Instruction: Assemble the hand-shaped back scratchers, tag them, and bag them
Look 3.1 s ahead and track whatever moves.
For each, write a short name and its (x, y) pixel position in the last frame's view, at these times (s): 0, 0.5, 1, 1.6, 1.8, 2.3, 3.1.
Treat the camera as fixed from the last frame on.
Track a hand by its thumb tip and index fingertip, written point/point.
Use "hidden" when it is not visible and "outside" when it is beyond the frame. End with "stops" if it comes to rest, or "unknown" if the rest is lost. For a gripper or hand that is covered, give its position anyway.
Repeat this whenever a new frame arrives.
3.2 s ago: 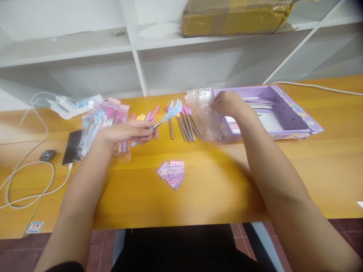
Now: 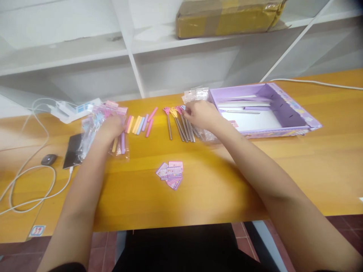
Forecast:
purple hand-shaped back scratcher: (123, 138) hidden hidden (144, 145) (145, 145) (144, 144) (139, 132)
purple handle grip: (123, 146) hidden hidden (120, 172) (117, 176) (117, 174) (118, 165)
pink paper tag: hidden hidden hidden (170, 114) (173, 112) (170, 114) (175, 164)
clear plastic bag: (123, 139) hidden hidden (147, 142) (147, 142) (147, 141) (139, 132)
right hand: (184, 111)/(188, 116) (184, 111)/(187, 116) (171, 111)/(171, 102) (172, 117)/(171, 88) (170, 122)/(165, 97) (179, 110)/(166, 107) (175, 159)/(182, 157)

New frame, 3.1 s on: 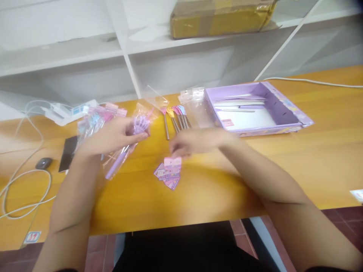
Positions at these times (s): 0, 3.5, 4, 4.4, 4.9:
purple hand-shaped back scratcher: (135, 134) (150, 142) (156, 125) (176, 105) (175, 108)
purple handle grip: (115, 167) (132, 159) (163, 146) (161, 126) (154, 124)
pink paper tag: (172, 165) (170, 173) stops
clear plastic bag: (135, 134) hidden (194, 106) stops
left hand: (147, 136)/(136, 140) (160, 139)/(158, 148) (156, 117)/(170, 126) (167, 130)/(168, 138) (159, 127)/(156, 137)

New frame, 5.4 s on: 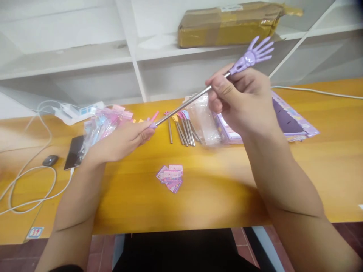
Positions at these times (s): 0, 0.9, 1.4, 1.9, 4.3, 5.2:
purple hand-shaped back scratcher: (231, 72) (195, 124) (258, 75) (188, 100) hidden hidden
purple handle grip: (152, 127) (161, 132) (131, 110) hidden hidden hidden
pink paper tag: hidden hidden hidden hidden (177, 115) (177, 177)
clear plastic bag: hidden hidden hidden hidden (149, 133) (181, 118)
left hand: (153, 130)/(150, 142) (158, 137)/(152, 141) (130, 115)/(126, 124) (138, 125)/(139, 118) unknown
right hand: (209, 73)/(212, 85) (157, 122)/(177, 137) (218, 68)/(243, 89) (187, 111)/(191, 114) (182, 104)/(182, 111) (186, 94)/(180, 113)

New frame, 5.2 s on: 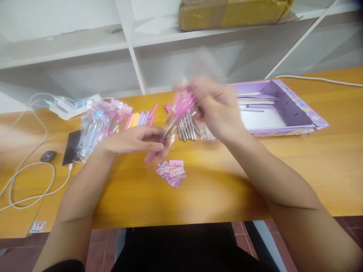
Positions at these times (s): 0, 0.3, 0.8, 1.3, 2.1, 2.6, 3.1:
pink hand-shaped back scratcher: (178, 115) (199, 106) (191, 110) (194, 155) (196, 104) (195, 115) (202, 112)
pink handle grip: (152, 155) (163, 138) (163, 136) (157, 156) (162, 128) (160, 121) (159, 118)
clear plastic bag: (181, 110) (234, 63) (256, 28) (214, 102) (205, 99) stops
left hand: (167, 149)/(162, 152) (163, 154)/(161, 156) (162, 148)/(160, 154) (153, 165)/(145, 168) (160, 136)/(155, 143) (152, 124)/(149, 129) (145, 121)/(143, 128)
right hand: (188, 82)/(180, 104) (275, 12)/(233, 53) (269, 18)/(277, 31) (213, 81)/(219, 78) (174, 129)/(180, 134) (164, 117)/(180, 131) (170, 117)/(194, 128)

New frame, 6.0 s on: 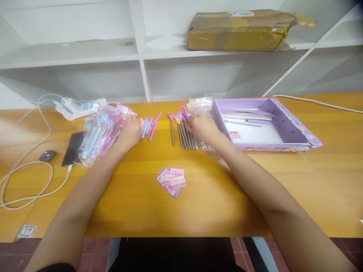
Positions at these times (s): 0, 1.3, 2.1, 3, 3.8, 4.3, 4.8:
pink hand-shaped back scratcher: hidden hidden (121, 131) hidden (136, 144) (161, 144) (170, 135)
pink handle grip: hidden hidden (110, 151) hidden (123, 173) (145, 162) (151, 157)
pink paper tag: hidden hidden (141, 113) (169, 126) (177, 166) (172, 179) (172, 179)
clear plastic bag: hidden hidden (122, 131) (151, 150) (137, 142) (164, 140) (239, 56)
right hand: (190, 125)/(191, 125) (185, 122)/(188, 127) (187, 120)/(185, 121) (177, 122)/(176, 110) (178, 160)/(183, 161) (178, 119)/(174, 134) (226, 82)/(217, 92)

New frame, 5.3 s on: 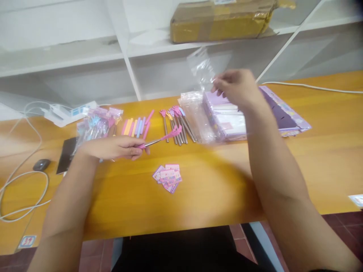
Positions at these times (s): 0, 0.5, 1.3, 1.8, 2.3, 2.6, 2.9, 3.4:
pink hand-shaped back scratcher: (166, 137) (170, 121) (180, 141) (300, 95) (178, 113) stops
pink handle grip: (140, 147) (144, 134) (140, 143) (97, 139) (114, 133) (121, 131) (127, 129) (127, 129)
clear plastic bag: (205, 79) (195, 106) stops
left hand: (145, 152)/(144, 159) (147, 135)/(143, 144) (135, 142)/(130, 150) (100, 136)/(100, 143) (134, 122)/(132, 121) (134, 123)/(131, 120) (111, 118)/(108, 116) (112, 123)/(104, 115)
right hand: (215, 84)/(213, 87) (171, 135)/(175, 131) (148, 144)/(182, 150) (213, 104)/(261, 124) (181, 116)/(184, 120) (180, 121)/(182, 122) (178, 120)/(183, 122) (176, 115)/(180, 120)

